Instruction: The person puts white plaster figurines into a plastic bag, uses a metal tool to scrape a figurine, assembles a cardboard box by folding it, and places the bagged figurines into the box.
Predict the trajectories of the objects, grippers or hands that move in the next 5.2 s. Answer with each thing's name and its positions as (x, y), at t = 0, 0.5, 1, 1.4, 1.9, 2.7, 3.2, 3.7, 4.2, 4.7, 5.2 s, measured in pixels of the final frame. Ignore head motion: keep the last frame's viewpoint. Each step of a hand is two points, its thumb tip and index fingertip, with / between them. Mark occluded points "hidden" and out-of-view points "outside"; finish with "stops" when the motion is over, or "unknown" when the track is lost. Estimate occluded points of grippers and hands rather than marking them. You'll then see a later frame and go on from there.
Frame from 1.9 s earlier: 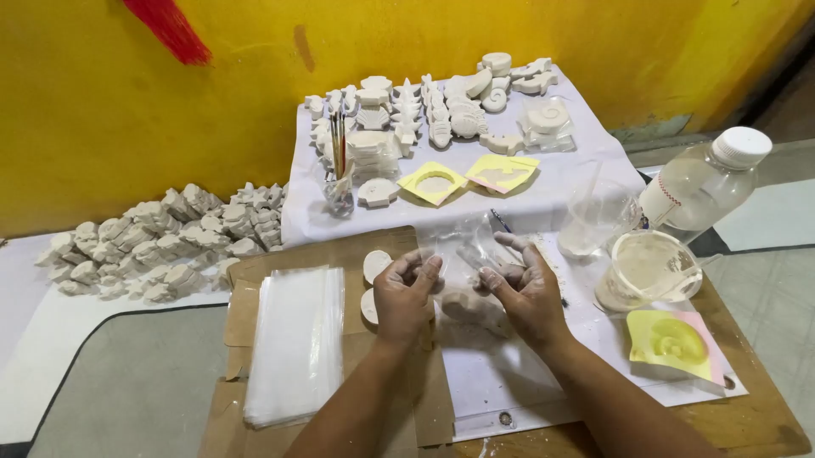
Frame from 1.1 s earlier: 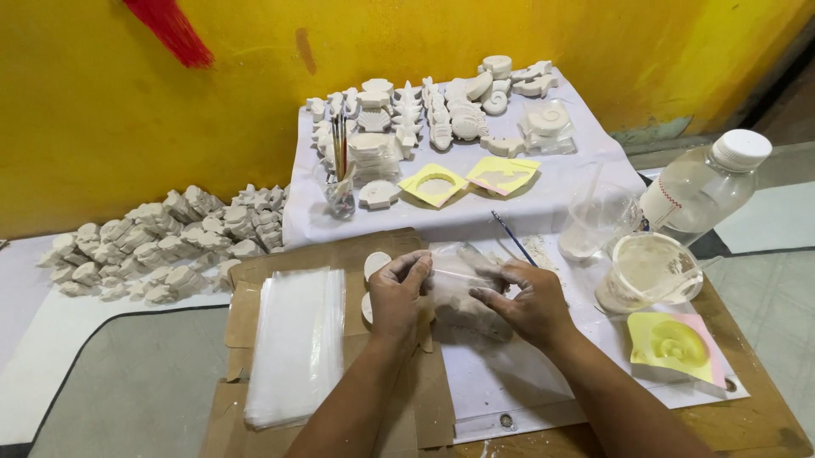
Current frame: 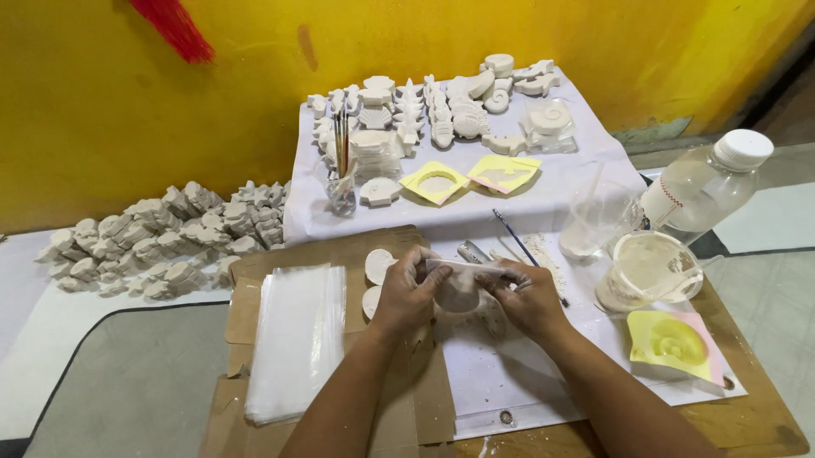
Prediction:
spiral plaster shell in a clear plastic bag: (458, 289) (464, 289) (472, 298) (477, 311) (465, 288) (465, 291) (472, 304) (464, 307) (470, 290) (471, 293) (470, 285)
left hand: (455, 269)/(446, 268) (453, 269)/(453, 272) (449, 274)/(439, 259) (451, 289)/(446, 271) (439, 261)/(431, 250) (452, 268)/(448, 272) (450, 284)/(442, 271) (451, 298)/(448, 284) (485, 301)/(473, 274) (468, 276)/(460, 285) (459, 269)/(450, 277)
right hand: (476, 280)/(476, 280) (483, 275)/(482, 274) (494, 276)/(500, 245) (496, 288)/(485, 279) (473, 292)/(480, 266) (481, 274)/(480, 276) (491, 297)/(484, 279) (468, 317)/(470, 305) (478, 300)/(485, 297) (476, 314)/(479, 303) (471, 290)/(476, 287)

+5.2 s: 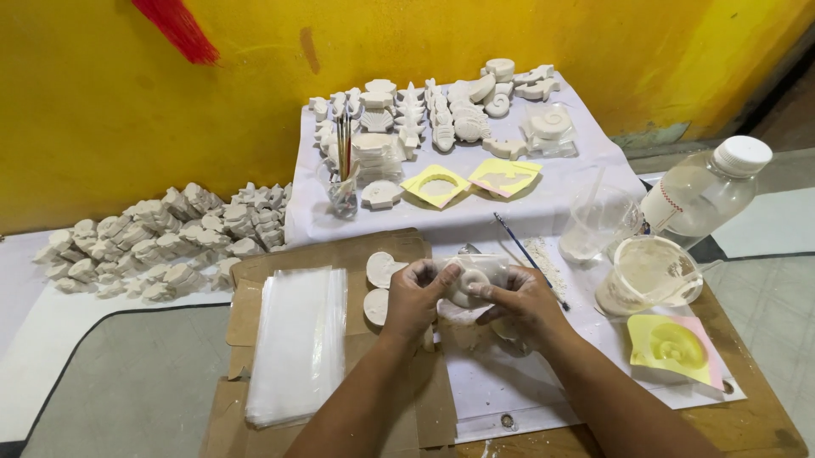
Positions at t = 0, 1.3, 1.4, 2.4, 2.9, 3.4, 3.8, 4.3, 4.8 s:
spiral plaster shell in a clear plastic bag: (470, 284) (478, 267) (478, 267) (472, 277) (470, 282) (459, 281) (471, 238) (500, 63) (554, 75)
left hand: (460, 268)/(450, 276) (466, 268)/(470, 274) (466, 268)/(470, 268) (457, 254)/(463, 272) (442, 259)/(461, 264) (431, 257)/(454, 259) (396, 238)/(422, 218) (413, 231)/(432, 210) (436, 223)/(435, 202)
right hand: (472, 289)/(476, 286) (477, 274)/(479, 293) (478, 266)/(475, 286) (469, 289)/(465, 292) (465, 293)/(474, 298) (458, 305)/(458, 302) (476, 255)/(467, 254) (504, 72)/(493, 89) (570, 71)/(575, 72)

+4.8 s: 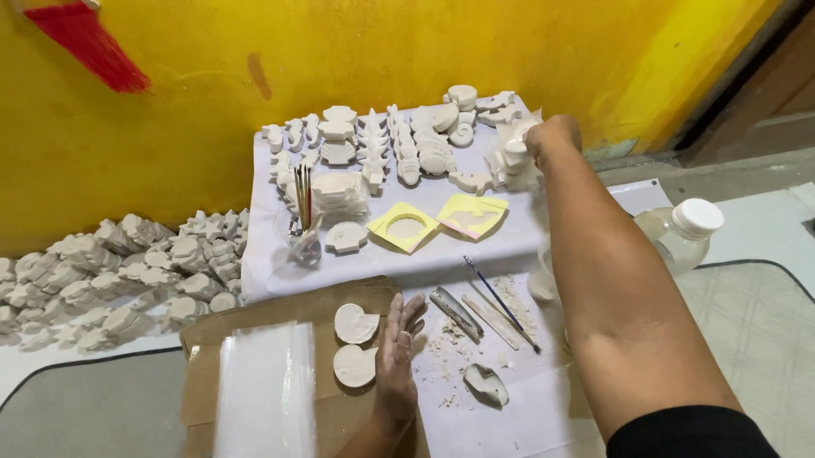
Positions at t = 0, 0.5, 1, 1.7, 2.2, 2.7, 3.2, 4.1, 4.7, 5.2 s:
flat round plaster shell: (355, 323) (355, 323) (355, 323) (348, 326) (355, 346) (345, 378) (422, 181) (419, 195) (424, 212) (424, 212)
flat round plaster shell: (354, 365) (354, 365) (354, 365) (354, 365) (354, 365) (345, 386) (424, 190) (421, 206) (425, 226) (425, 226)
left hand: (403, 334)/(402, 295) (388, 333)/(394, 310) (279, 331)/(286, 316) (241, 337)/(247, 322) (241, 336)/(245, 320) (244, 335)/(250, 320) (272, 325)/(279, 311) (285, 320)/(293, 308) (279, 310)/(300, 307) (307, 351)/(303, 331)
right hand: (531, 138)/(536, 138) (534, 143)/(555, 139) (426, 170)/(437, 185) (345, 349)/(350, 314) (330, 403)/(345, 354) (355, 413)/(333, 369) (427, 216)/(426, 173) (427, 212)/(414, 169) (368, 377)/(357, 357) (361, 424)/(384, 362)

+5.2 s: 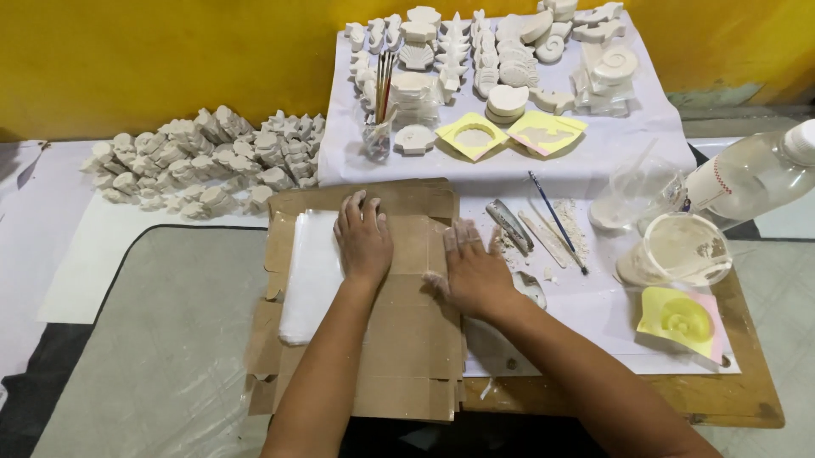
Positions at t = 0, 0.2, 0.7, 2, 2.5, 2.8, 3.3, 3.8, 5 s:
stack of clear plastic bags: (316, 276) (316, 276) (316, 276) (350, 272) (353, 277) (362, 277) (373, 285) (445, 265) (537, 309)
left hand: (380, 218)/(378, 202) (375, 215)/(378, 203) (358, 221)/(366, 205) (347, 261)/(311, 262) (349, 261)/(314, 261) (357, 270)/(327, 256) (371, 272)/(350, 260) (387, 288)/(350, 267) (464, 325)/(472, 297)
right hand: (423, 275)/(447, 236) (404, 263)/(439, 217) (417, 256)/(462, 226) (366, 279)/(386, 264) (368, 282)/(387, 264) (373, 285)/(390, 262) (375, 284)/(383, 278) (468, 274)/(474, 249) (557, 311)/(543, 298)

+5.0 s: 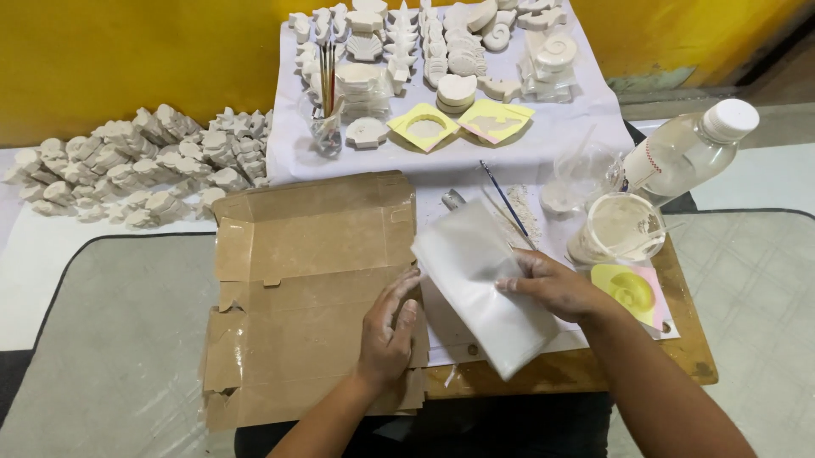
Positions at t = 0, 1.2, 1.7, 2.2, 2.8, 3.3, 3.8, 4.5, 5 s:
stack of clear plastic bags: (484, 286) (617, 319) stops
small rough plaster figurine: (479, 275) (479, 275) (471, 271) (439, 215) (460, 225) (441, 200) (440, 197) (414, 192) (418, 194)
metal scraping tool: (455, 202) (455, 202) (455, 202) (469, 212) (492, 205) (447, 196) (430, 193) (404, 190) (409, 194)
left hand: (414, 307)/(422, 279) (432, 306)/(402, 272) (456, 290)/(435, 239) (443, 215)/(440, 222) (455, 211)/(464, 230) (445, 193)/(444, 205) (426, 191)/(431, 194) (401, 189)/(402, 191) (402, 191)/(405, 195)
right hand: (505, 288)/(493, 276) (515, 344)/(498, 320) (477, 275)/(477, 272) (485, 235)/(489, 226) (494, 233)/(496, 237) (454, 275)/(459, 257) (441, 275)/(458, 233) (416, 260)/(428, 222) (409, 257)/(420, 223)

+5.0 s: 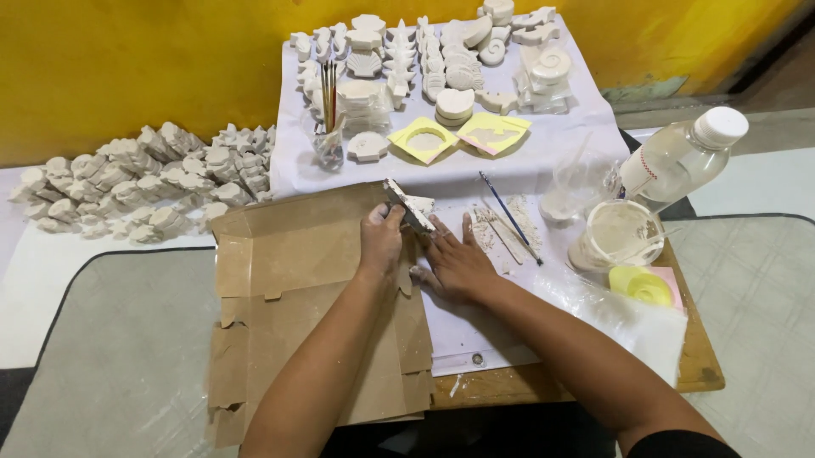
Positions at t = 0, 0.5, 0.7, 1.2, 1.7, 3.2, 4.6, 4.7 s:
small rough plaster figurine: (418, 206) (408, 204) (404, 204) (404, 211) (413, 217) (420, 220) (442, 220) (450, 221)
metal scraping tool: (409, 206) (397, 204) (394, 206) (395, 211) (403, 216) (410, 218) (430, 221) (439, 222)
blue paintbrush: (511, 218) (528, 218) (532, 221) (532, 221) (532, 221) (532, 221) (554, 230) (553, 229)
plaster-coated wooden stick: (502, 238) (518, 247) (526, 249) (526, 249) (526, 249) (526, 249) (553, 251) (552, 250)
left hand: (402, 204)/(405, 207) (393, 202)/(394, 210) (388, 202)/(389, 208) (390, 209)/(391, 218) (397, 214)/(397, 223) (401, 217)/(406, 225) (424, 219)/(433, 221) (434, 221)/(442, 222)
right hand: (410, 269)/(420, 234) (436, 249)/(462, 216) (414, 278)/(417, 241) (450, 243)/(477, 211) (450, 273)/(467, 235) (433, 262)/(457, 229) (471, 275)/(497, 245) (478, 275)/(505, 244)

